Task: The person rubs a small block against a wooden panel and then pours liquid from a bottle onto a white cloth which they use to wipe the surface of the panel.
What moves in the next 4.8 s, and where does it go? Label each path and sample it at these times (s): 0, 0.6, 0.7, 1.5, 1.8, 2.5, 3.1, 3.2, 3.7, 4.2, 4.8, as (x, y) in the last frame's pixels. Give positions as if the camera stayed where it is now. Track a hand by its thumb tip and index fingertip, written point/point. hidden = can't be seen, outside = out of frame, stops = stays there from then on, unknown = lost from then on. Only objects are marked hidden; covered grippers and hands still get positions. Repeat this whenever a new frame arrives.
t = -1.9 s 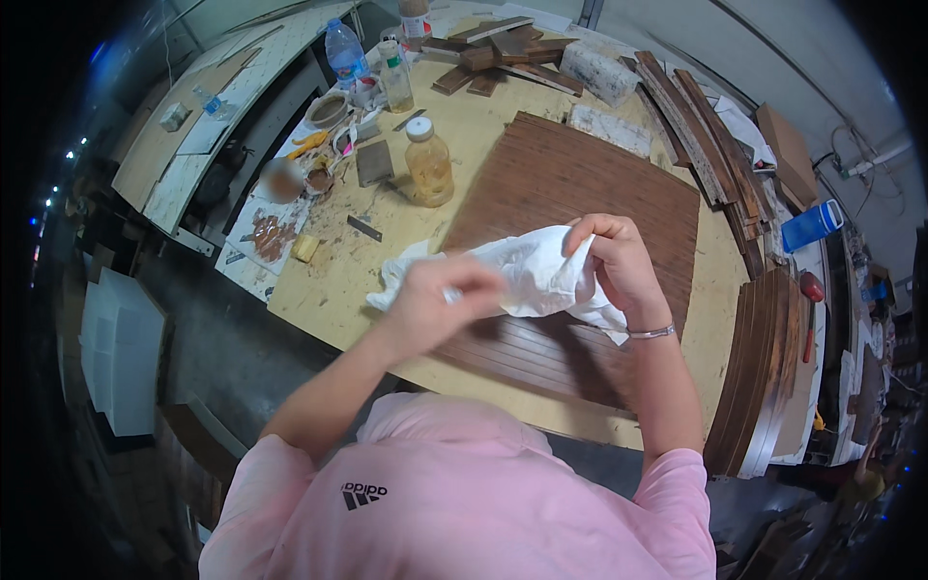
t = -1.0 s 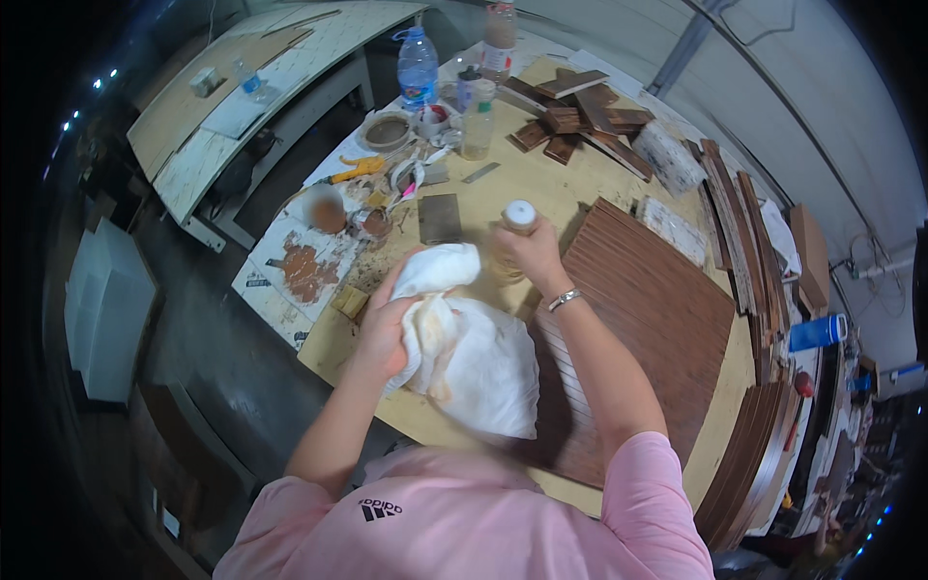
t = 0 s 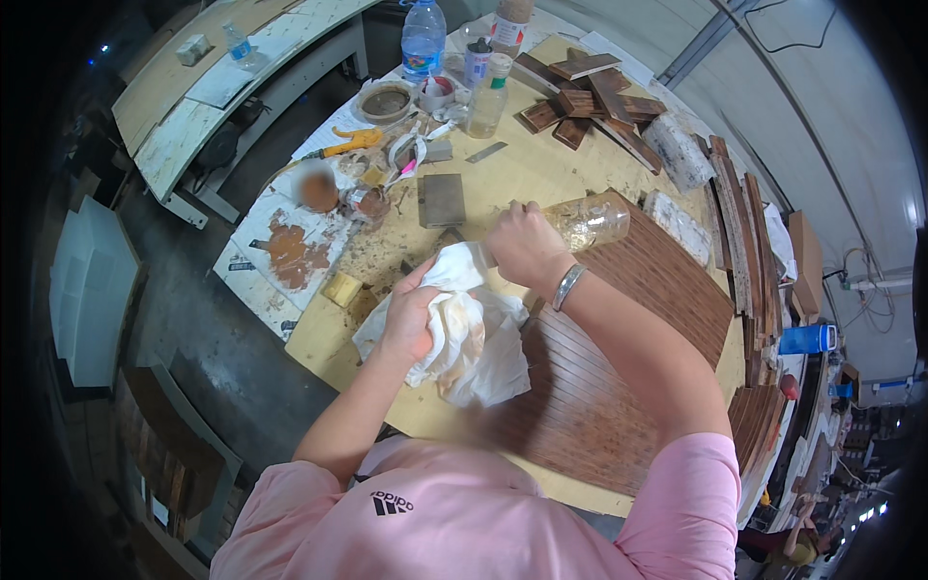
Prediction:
stained white cloth: (458, 329) (455, 321) (452, 322) (468, 322) (489, 313) (556, 309) (601, 280) (620, 279) (661, 302) (654, 299) (654, 283)
white-capped bottle of amber liquid: (566, 231) (532, 227) (506, 205) (530, 199) stops
left hand: (445, 289)/(451, 253) (434, 281)/(443, 248) (431, 281)/(441, 245) (523, 355)/(564, 338) (536, 351)/(578, 337) (585, 351)/(621, 344) (648, 339)/(674, 344) (653, 338)/(674, 345) (684, 365)/(701, 371) (673, 354)/(693, 359) (693, 331)/(714, 327)
right hand: (509, 253)/(512, 251) (476, 235)/(485, 227) (478, 206)/(487, 197) (679, 324)/(695, 314) (694, 381)/(709, 381) (693, 380)/(708, 383) (691, 378)/(707, 381) (691, 381)/(707, 384) (689, 387)/(693, 390) stops

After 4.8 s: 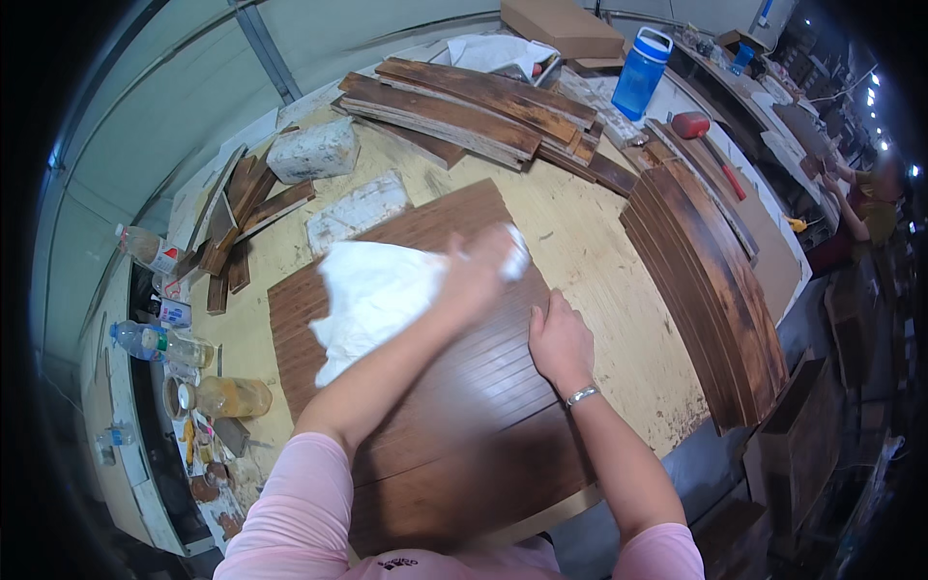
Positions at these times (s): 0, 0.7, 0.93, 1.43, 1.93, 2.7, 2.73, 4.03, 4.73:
stained white cloth: (380, 294) (325, 302) (392, 253) (378, 258) (332, 342) (279, 478) (275, 483) (292, 443) (287, 395)
white-capped bottle of amber liquid: (229, 397) (229, 397) (229, 397) (229, 397) (229, 397) (229, 397) (229, 397) (218, 349) (224, 350)
left hand: (482, 261)/(497, 227) (429, 249)/(413, 213) (499, 215)/(490, 184) (469, 224)/(465, 191) (425, 317)/(416, 292) (228, 502)/(234, 473) (227, 505)/(232, 477) (252, 432)/(257, 413) (315, 307)/(312, 285)
right hand: (537, 313)/(556, 302) (540, 277)/(551, 250) (505, 176)/(497, 168) (488, 189)/(476, 195) (492, 185)/(487, 190) (280, 374)/(281, 353) (266, 381)/(264, 357) (224, 368)/(218, 363) (482, 183)/(492, 166)

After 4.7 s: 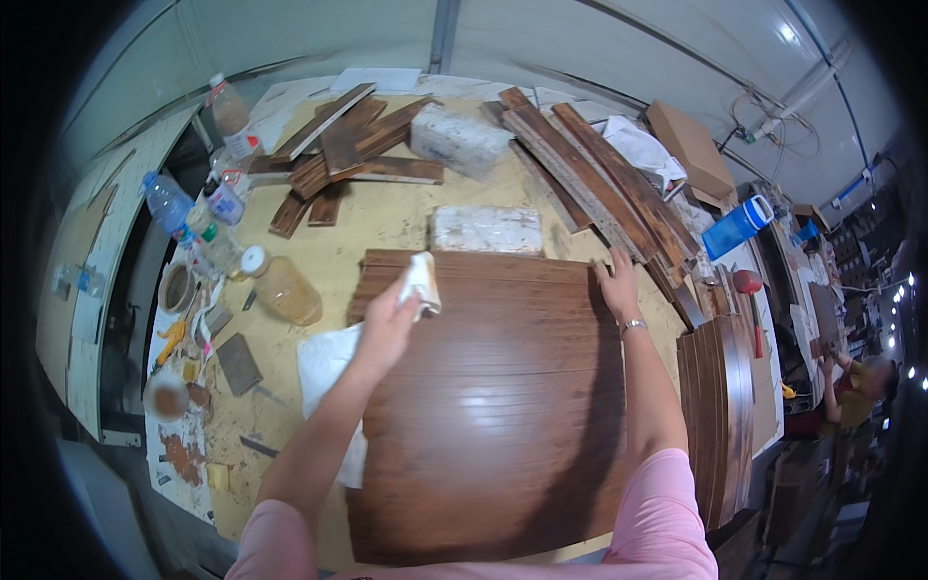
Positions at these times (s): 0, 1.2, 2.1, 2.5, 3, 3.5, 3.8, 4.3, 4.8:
stained white cloth: (336, 370) (443, 271) (365, 297) (461, 272) (474, 273) (469, 274) (480, 273) (377, 264) (393, 271)
left hand: (412, 299)/(413, 274) (554, 282)/(566, 258) (449, 283)/(449, 268) (519, 336)/(545, 311) (550, 336)/(570, 314) (564, 307)/(589, 293) (578, 304)/(596, 282) (429, 286)/(436, 256) (461, 282)/(477, 257)
right hand: (586, 258)/(596, 246) (596, 259)/(580, 258) (603, 272)/(592, 258) (600, 273)/(589, 263) (598, 276)/(585, 264) (588, 280)/(582, 262) (591, 279)/(585, 262) (591, 269)/(583, 261) (594, 265)/(591, 260)

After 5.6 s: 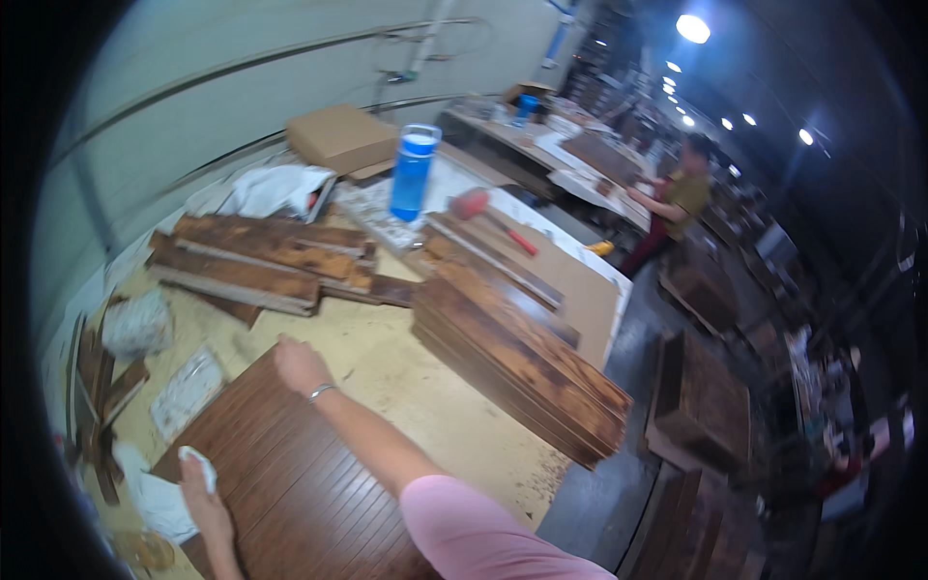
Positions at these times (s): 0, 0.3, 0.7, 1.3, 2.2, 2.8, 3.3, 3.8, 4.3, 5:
stained white cloth: (162, 497) (187, 483) (199, 517) outside hidden outside outside outside outside outside
white-capped bottle of amber liquid: (145, 550) (145, 550) (145, 550) (145, 550) (145, 550) (145, 550) (144, 562) (134, 524) (144, 542) (130, 544)
left hand: (234, 470)/(222, 443) (247, 483)/(239, 454) (198, 536)/(201, 516) outside unknown
right hand: (280, 351)/(286, 347) (272, 398)/(265, 366) (264, 531)/(248, 504) outside outside (179, 567)/(172, 550) (156, 556)/(127, 540) (156, 540)/(142, 547) (152, 543)/(135, 542) (221, 404)/(225, 375)

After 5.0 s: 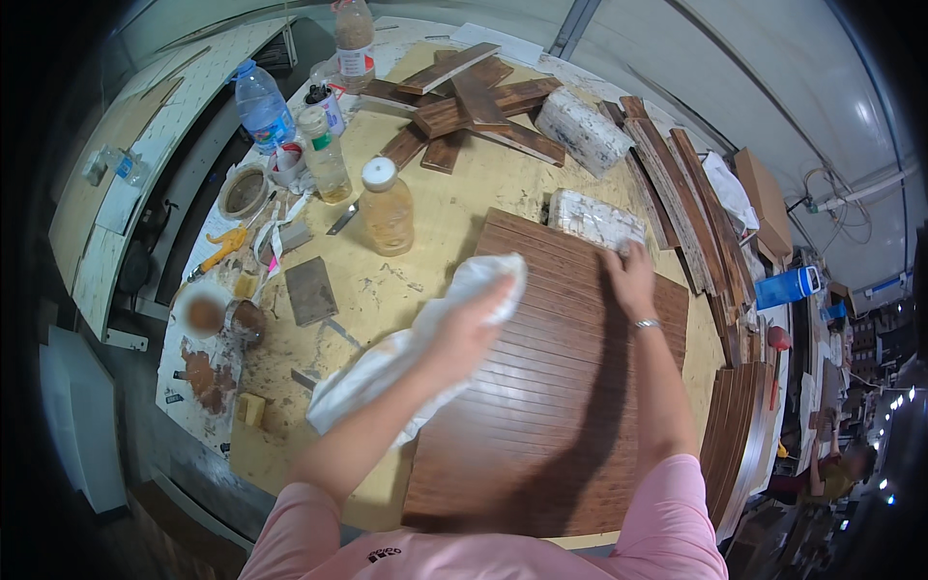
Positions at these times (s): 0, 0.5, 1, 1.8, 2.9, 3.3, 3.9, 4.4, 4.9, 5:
stained white cloth: (406, 355) (520, 310) (523, 297) (529, 275) (524, 309) (522, 302) (407, 243) (415, 256) (507, 292) (453, 251)
left hand: (495, 326)/(510, 285) (572, 349)/(595, 329) (593, 321)/(594, 299) (597, 282)/(598, 253) (586, 346)/(601, 323) (590, 344)/(595, 320) (473, 238)/(477, 216) (466, 248)/(474, 222) (546, 330)/(568, 312) (492, 275)/(500, 252)
right hand: (600, 253)/(617, 242) (649, 276)/(648, 269) (653, 275)/(643, 275) (647, 275)/(642, 270) (639, 278)/(644, 271) stops

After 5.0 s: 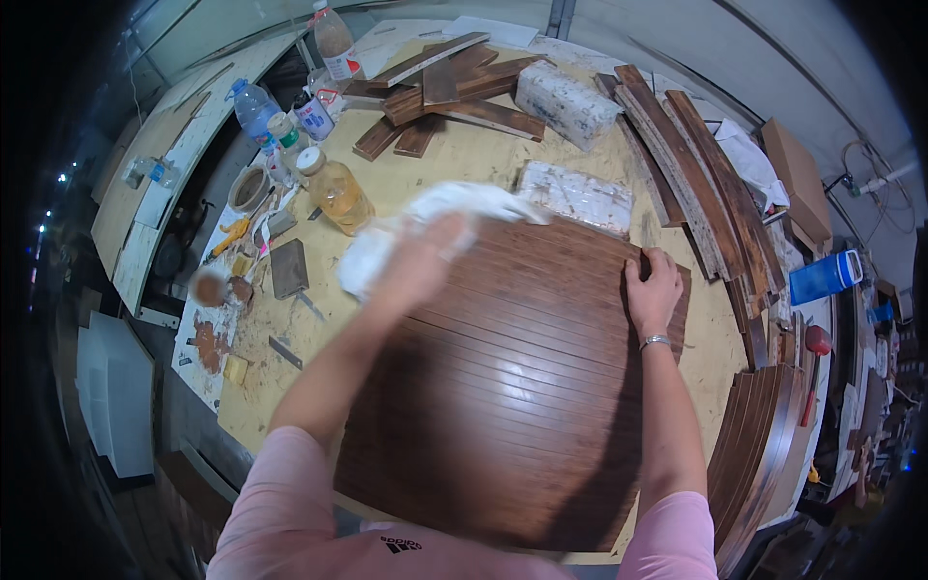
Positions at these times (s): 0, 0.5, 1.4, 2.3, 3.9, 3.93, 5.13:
stained white cloth: (413, 229) (512, 268) (533, 261) (378, 227) (304, 352) (305, 349) (313, 320)
white-capped bottle of amber liquid: (338, 193) (338, 193) (338, 193) (338, 193) (338, 193) (338, 193) (353, 210)
left hand: (453, 253)/(465, 231) (628, 296)/(639, 278) (639, 289)/(644, 257) (467, 214)/(454, 185) (259, 395)/(277, 359) (262, 389)/(280, 353) (292, 268)/(308, 259)
right hand: (629, 263)/(642, 254) (687, 266)/(668, 263) (676, 263)/(667, 263) (662, 264)/(667, 261) (343, 244)/(347, 254) (341, 239)/(344, 249) (333, 238)/(326, 229)

